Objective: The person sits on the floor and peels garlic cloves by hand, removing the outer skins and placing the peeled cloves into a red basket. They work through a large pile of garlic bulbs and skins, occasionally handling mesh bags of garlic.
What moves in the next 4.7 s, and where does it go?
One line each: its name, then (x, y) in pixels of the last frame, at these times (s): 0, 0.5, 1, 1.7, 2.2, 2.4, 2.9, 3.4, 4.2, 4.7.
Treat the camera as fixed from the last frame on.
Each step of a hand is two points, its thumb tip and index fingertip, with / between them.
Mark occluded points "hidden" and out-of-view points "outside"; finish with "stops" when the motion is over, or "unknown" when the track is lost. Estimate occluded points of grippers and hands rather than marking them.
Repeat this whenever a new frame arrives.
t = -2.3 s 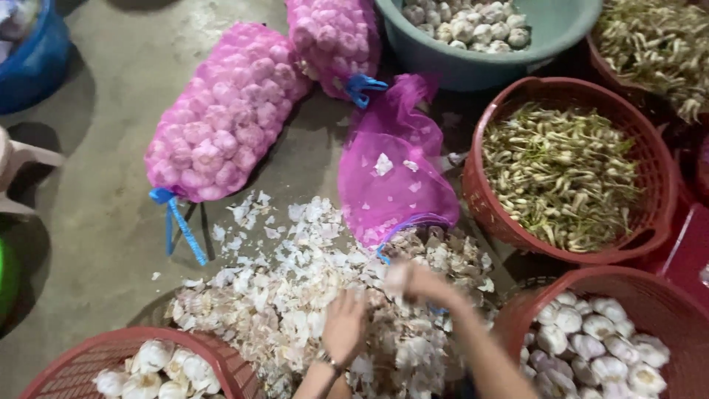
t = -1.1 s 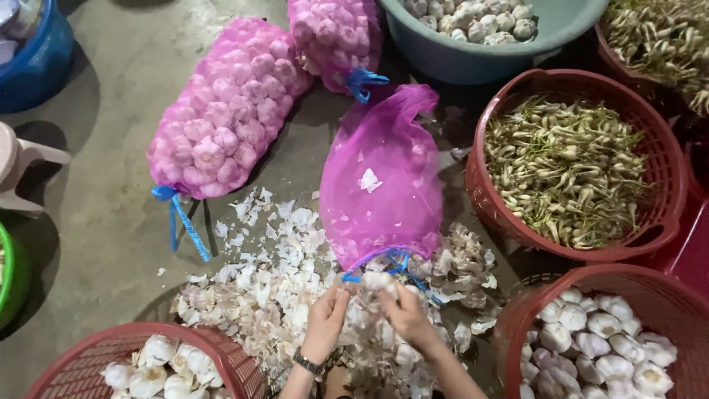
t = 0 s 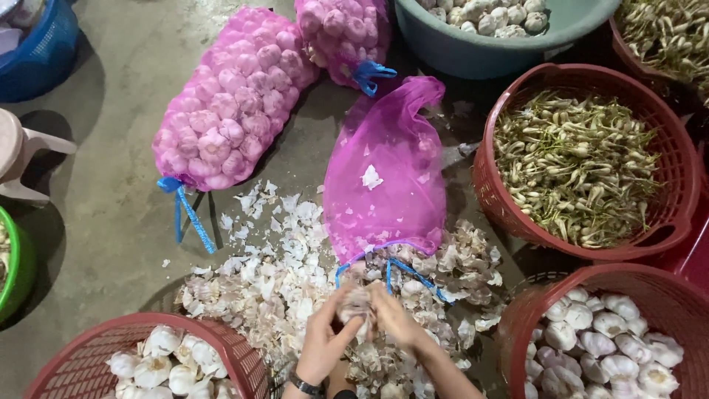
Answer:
garlic bulb: (356, 307) (376, 325) (417, 70) hidden hidden hidden hidden hidden hidden hidden
garlic bulb: hidden hidden (413, 296) (372, 313) (355, 309) (342, 304) (337, 305) (343, 304) hidden hidden
large garlic bulb: hidden hidden (335, 276) (335, 276) (335, 276) (335, 276) (335, 276) (335, 276) (350, 289) (357, 317)
left hand: (360, 322)/(349, 284) (355, 308)/(356, 289) (336, 305)/(334, 292) (367, 305)/(371, 291) (358, 316)/(359, 283) (328, 295)/(335, 275) (319, 296)/(339, 289) (334, 301)/(345, 287) (333, 275)/(341, 262) (365, 333)/(354, 288)
right hand: (377, 291)/(371, 281) (375, 308)/(379, 321) (427, 282)/(416, 250) (385, 294)/(370, 285) (373, 290)/(354, 306) (349, 318)/(350, 299) (346, 323)/(347, 323) (346, 317)/(344, 312) (377, 288)/(368, 284) (372, 295)/(360, 287)

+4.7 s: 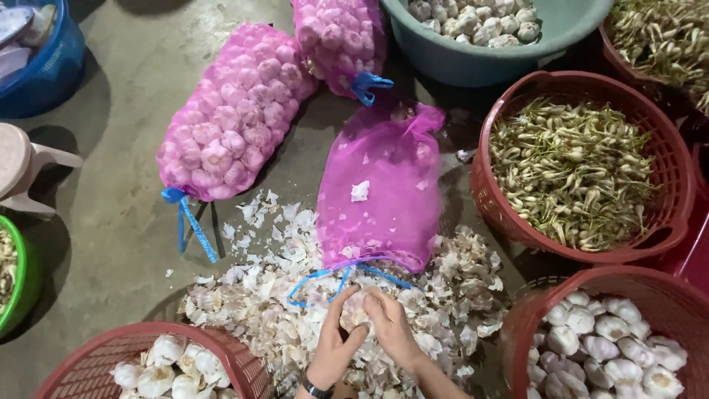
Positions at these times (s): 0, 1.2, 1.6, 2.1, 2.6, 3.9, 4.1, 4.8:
large garlic bulb: (354, 310) (352, 316) (344, 302) (334, 308) (341, 303) (340, 311) stops
left hand: (366, 333)/(355, 288) (349, 311)/(360, 291) (325, 294)/(347, 280) (322, 295)/(350, 295) (321, 298)/(340, 294) (317, 300)/(344, 306) (318, 298)/(345, 298) (318, 295)/(350, 293)
right hand: (373, 296)/(362, 288) (359, 306)/(351, 311) (356, 311)/(357, 283) (358, 315)/(350, 282) (352, 314)/(347, 306) (353, 324)/(343, 319) (349, 330)/(342, 314) (368, 316)/(357, 297)

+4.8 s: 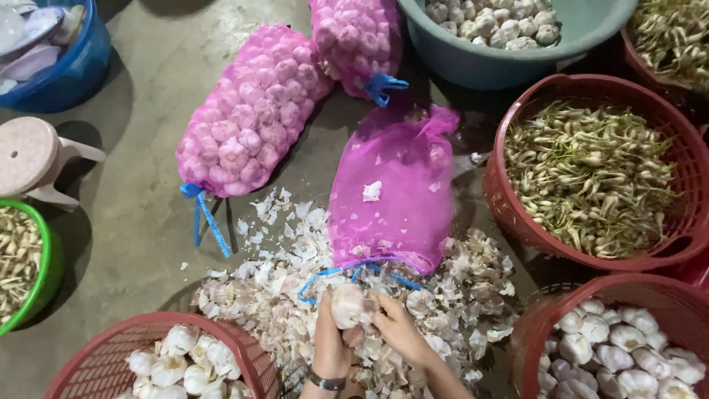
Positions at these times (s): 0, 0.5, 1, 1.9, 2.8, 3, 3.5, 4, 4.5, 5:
large garlic bulb: (351, 306) (349, 307) (351, 307) (349, 307) (412, 269) (475, 55) hidden hidden hidden hidden
white garlic bulb: (420, 303) (420, 303) (420, 303) (420, 303) (420, 303) (420, 303) (397, 295) (361, 309) (394, 307) (426, 314)
left hand: (325, 293)/(357, 292) (328, 300)/(342, 288) (335, 303)/(340, 285) (325, 297)/(348, 292) (349, 317)/(348, 291) (315, 319)/(325, 297) (368, 310)/(361, 284) (370, 335)/(358, 292) (398, 330)/(385, 307) (405, 330)/(405, 334)
right hand: (375, 315)/(365, 296) (358, 323)/(351, 320) (359, 324)/(350, 318) (354, 324)/(348, 320) (409, 287)/(409, 271) (471, 186)/(473, 167) (392, 295)/(392, 283) (387, 286)/(388, 276) (401, 301)/(391, 303) (434, 296)/(419, 290)

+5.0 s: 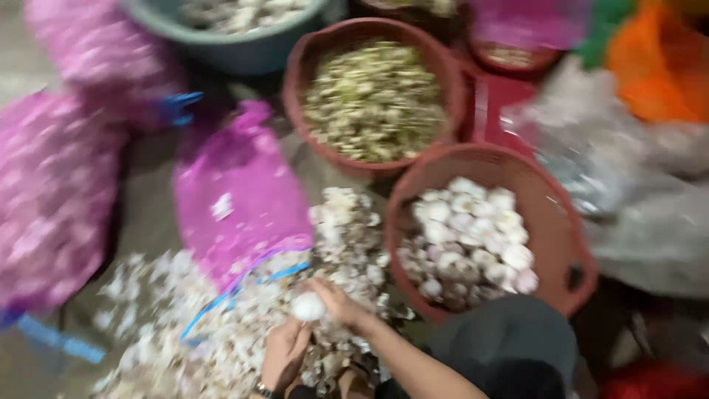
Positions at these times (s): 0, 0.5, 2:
white garlic bulb: (308, 306) (354, 288) (301, 341)
left hand: (307, 329)/(311, 331) (337, 338)/(339, 314) (277, 338)/(276, 321)
right hand: (316, 284)/(306, 285) (362, 267)/(341, 279) (309, 341)/(298, 321)

